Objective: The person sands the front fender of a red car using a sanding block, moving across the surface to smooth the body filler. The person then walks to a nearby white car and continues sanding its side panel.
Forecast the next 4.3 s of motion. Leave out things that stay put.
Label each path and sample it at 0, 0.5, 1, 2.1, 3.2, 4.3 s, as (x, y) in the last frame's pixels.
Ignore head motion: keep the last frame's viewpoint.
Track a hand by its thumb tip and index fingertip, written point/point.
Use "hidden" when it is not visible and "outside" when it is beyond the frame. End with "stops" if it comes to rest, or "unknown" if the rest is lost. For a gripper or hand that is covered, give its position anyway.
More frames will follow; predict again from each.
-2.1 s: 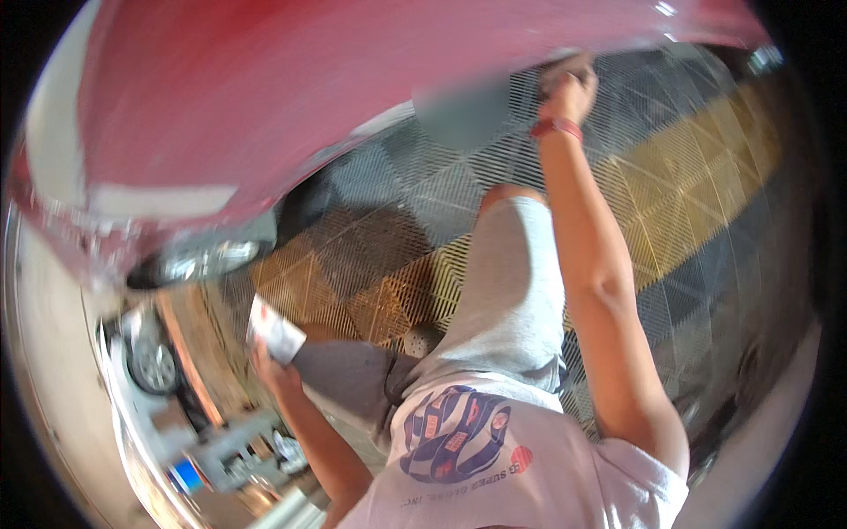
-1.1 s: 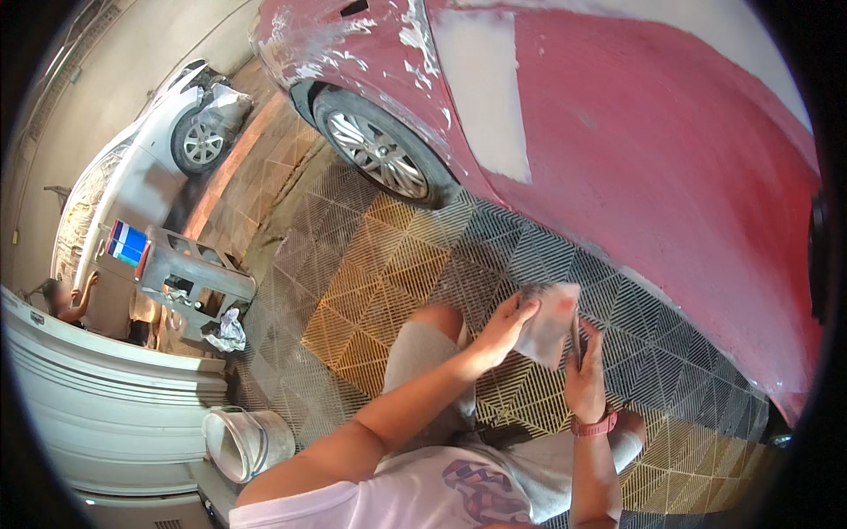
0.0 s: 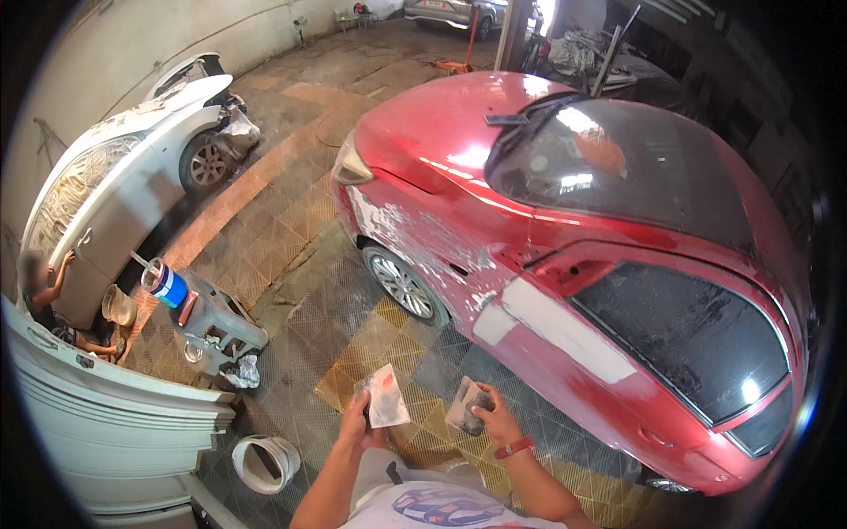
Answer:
metal putty spreader with red stain: (384, 398) (261, 328) (240, 308) (215, 158) (193, 116) (157, 128)
plain gray metal putty spreader: (468, 406) (364, 331) (331, 290) (240, 150) (214, 106) (162, 128)
left hand: (367, 390)/(376, 383) (238, 327)/(251, 320) (214, 308)/(232, 304) (205, 156)/(212, 155) (185, 118)/(187, 119) (158, 127)/(154, 131)
right hand: (470, 410)/(476, 391) (362, 334)/(370, 317) (327, 291)/(333, 281) (236, 144)/(242, 146) (214, 102)/(214, 104) (161, 125)/(163, 128)

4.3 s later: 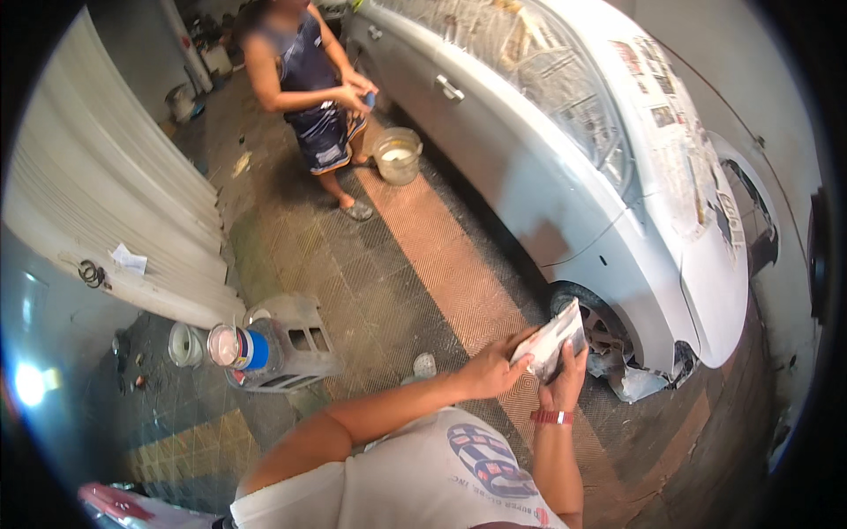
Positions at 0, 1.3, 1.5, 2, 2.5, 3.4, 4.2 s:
metal putty spreader with red stain: (536, 349) (383, 205) (377, 209) (366, 285) (384, 401) (363, 445) (391, 447)
plain gray metal putty spreader: (565, 339) (404, 199) (419, 206) (386, 253) (384, 373) (362, 388) (378, 397)
left hand: (531, 360)/(537, 331) (384, 204)/(392, 206) (390, 210)/(368, 213) (387, 274)/(381, 281) (377, 411)/(383, 391) (382, 443)/(379, 435) (388, 456)/(379, 447)
right hand: (569, 343)/(573, 331) (405, 188)/(398, 189) (412, 192)/(399, 198) (382, 233)/(379, 226) (381, 370)/(371, 362) (360, 395)/(350, 376) (375, 399)/(358, 391)

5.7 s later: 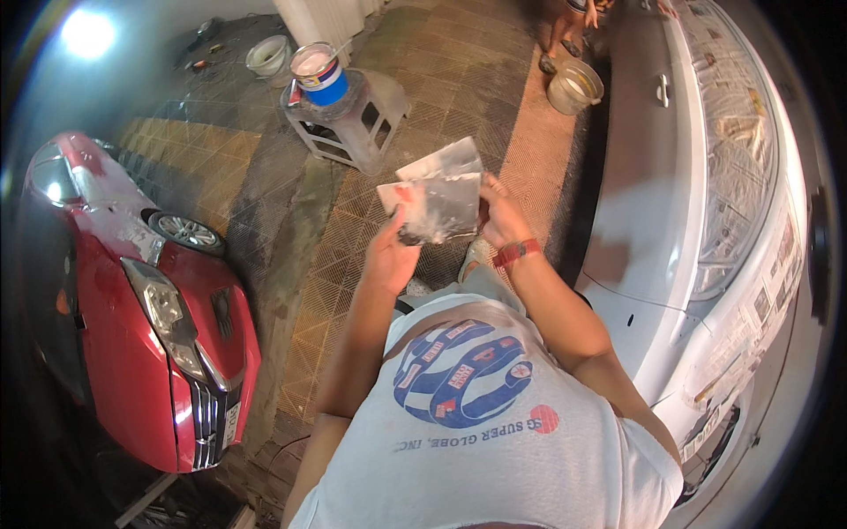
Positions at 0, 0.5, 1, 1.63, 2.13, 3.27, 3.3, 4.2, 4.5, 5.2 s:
metal putty spreader with red stain: (431, 208) (456, 198) (438, 199) (421, 199) (410, 184) (477, 193) (474, 195) (465, 219) (532, 198) (592, 216)
plain gray metal putty spreader: (443, 161) (394, 192) (392, 198) (368, 207) (366, 198) (396, 215) (397, 214) (406, 210) (460, 213) (556, 221)
left hand: (394, 207)/(410, 191) (391, 206)/(376, 181) (415, 219)/(408, 207) (400, 222)/(396, 219) (392, 218)/(398, 207) (376, 245)/(381, 191) (375, 245)/(382, 191) (401, 247)/(431, 209) (436, 243)/(478, 213) (528, 251)/(567, 231)
right hand: (479, 178)/(467, 174) (469, 181)/(479, 173) (449, 186)/(451, 181) (432, 174)/(441, 162) (409, 186)/(418, 162) (489, 186)/(488, 179) (486, 188)/(485, 179) (490, 215)/(490, 207) (547, 202)/(545, 191) (605, 208)/(593, 194)

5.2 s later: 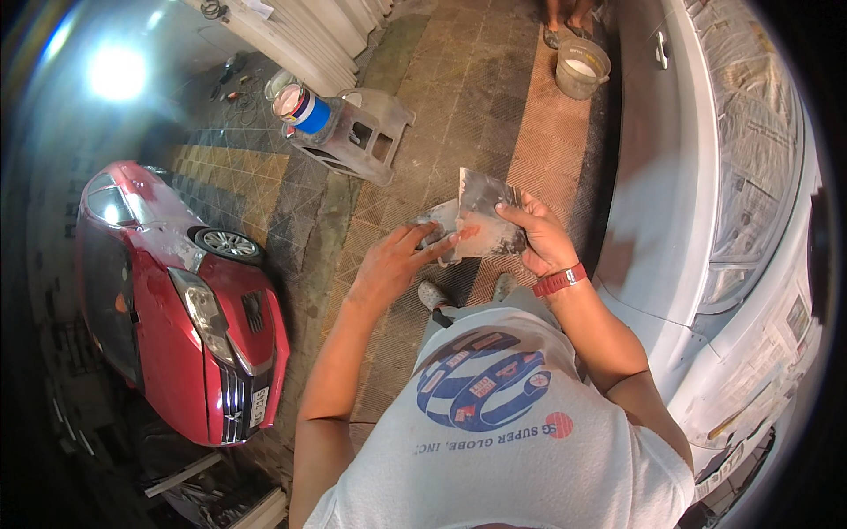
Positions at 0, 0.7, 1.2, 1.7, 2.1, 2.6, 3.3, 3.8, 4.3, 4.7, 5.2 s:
metal putty spreader with red stain: (488, 216) (497, 193) (472, 197) (449, 206) (462, 205) (471, 220) (494, 186) (509, 170) (497, 194) (478, 206) (520, 186)
plain gray metal putty spreader: (441, 226) (434, 207) (430, 213) (426, 213) (423, 213) (431, 221) (419, 198) (419, 215) (430, 230) (411, 208) (436, 218)
left hand: (411, 259)/(450, 236) (444, 226)/(424, 196) (460, 230)/(447, 206) (472, 260)/(463, 229) (417, 228)/(410, 203) (441, 234)/(413, 189) (405, 213)/(402, 190) (412, 224)/(401, 204) (413, 232)/(411, 222) (412, 221)/(407, 206) (441, 237)/(442, 227)
right hand: (499, 205)/(495, 190) (505, 185)/(510, 177) (482, 181)/(488, 167) (457, 194)/(461, 171) (469, 194)/(465, 189) (474, 215)/(449, 216) (502, 178)/(502, 169) (520, 159)/(522, 148) (509, 190)/(499, 173) (497, 237)/(474, 208) (531, 174)/(533, 163)

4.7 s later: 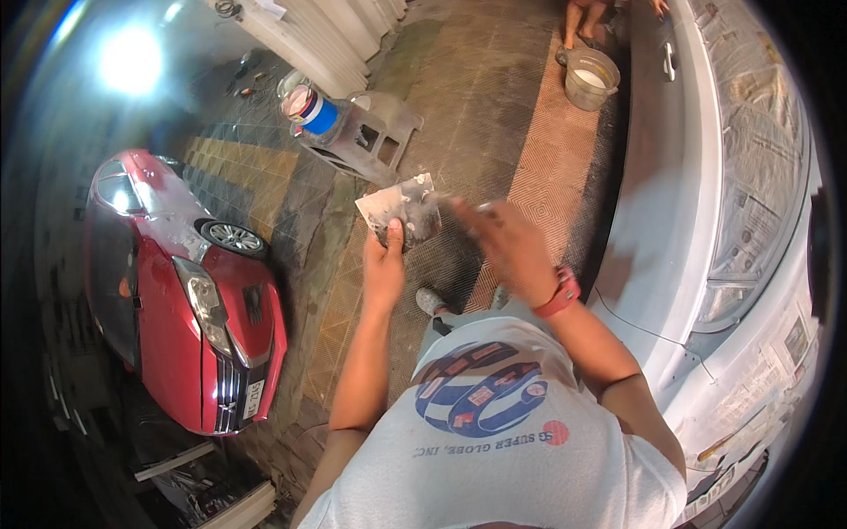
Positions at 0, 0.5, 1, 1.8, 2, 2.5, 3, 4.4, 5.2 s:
metal putty spreader with red stain: (463, 212) (514, 194) (498, 199) (494, 214) (515, 191) (514, 185) (499, 200) (469, 203) (510, 209)
plain gray metal putty spreader: (401, 212) (426, 222) (447, 222) (444, 204) (453, 204) (450, 194) (443, 192) (435, 219) (443, 211)
left hand: (401, 223)/(398, 209) (428, 241)/(432, 231) (445, 235)/(451, 238) (453, 220)/(461, 222) (454, 220)/(459, 225) (441, 209)/(451, 198) (432, 206)/(449, 199) (455, 236)/(453, 217) (456, 228)/(432, 193)
right hand: (482, 243)/(459, 214) (525, 182)/(529, 172) (507, 190)/(503, 185) (506, 202)/(511, 190) (508, 193)/(513, 180) (506, 184)/(509, 172) (496, 197)/(501, 184) (486, 198)/(491, 180) (523, 207)/(521, 198)

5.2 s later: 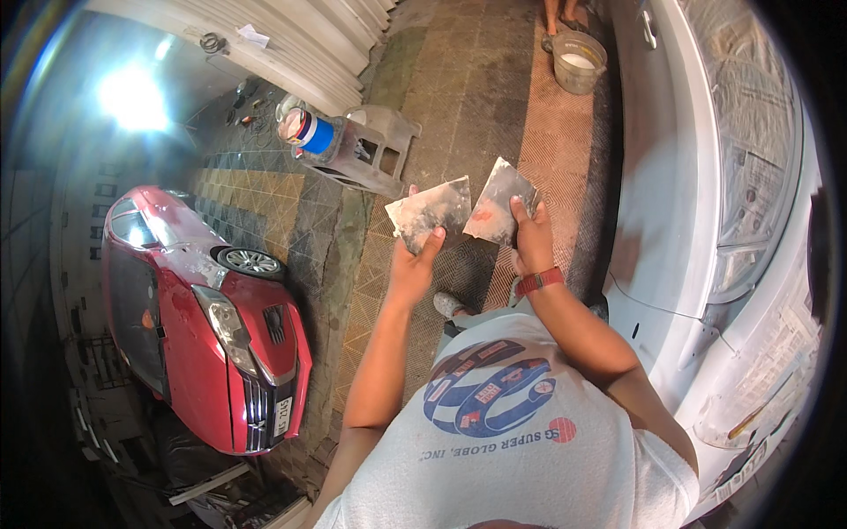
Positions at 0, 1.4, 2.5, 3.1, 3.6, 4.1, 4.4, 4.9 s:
metal putty spreader with red stain: (500, 202) (434, 225) (465, 232) (473, 205) (472, 191) (488, 205) (481, 209) (465, 195)
plain gray metal putty spreader: (430, 213) hidden (401, 213) (417, 220) (413, 224) (412, 227) stops
left hand: (443, 228)/(419, 196) (456, 255)/(452, 243) (412, 226)/(331, 209) (427, 240)/(415, 209) (427, 241)/(421, 217) (416, 238)/(394, 202) (420, 242)/(404, 208) (438, 245)/(432, 231)
right hand: (512, 198)/(510, 190) (452, 208)/(451, 181) (471, 221)/(458, 225) (485, 199)/(485, 192) (478, 181)/(480, 170) (494, 201)/(484, 198) (490, 206)/(476, 205) (474, 188)/(479, 174)

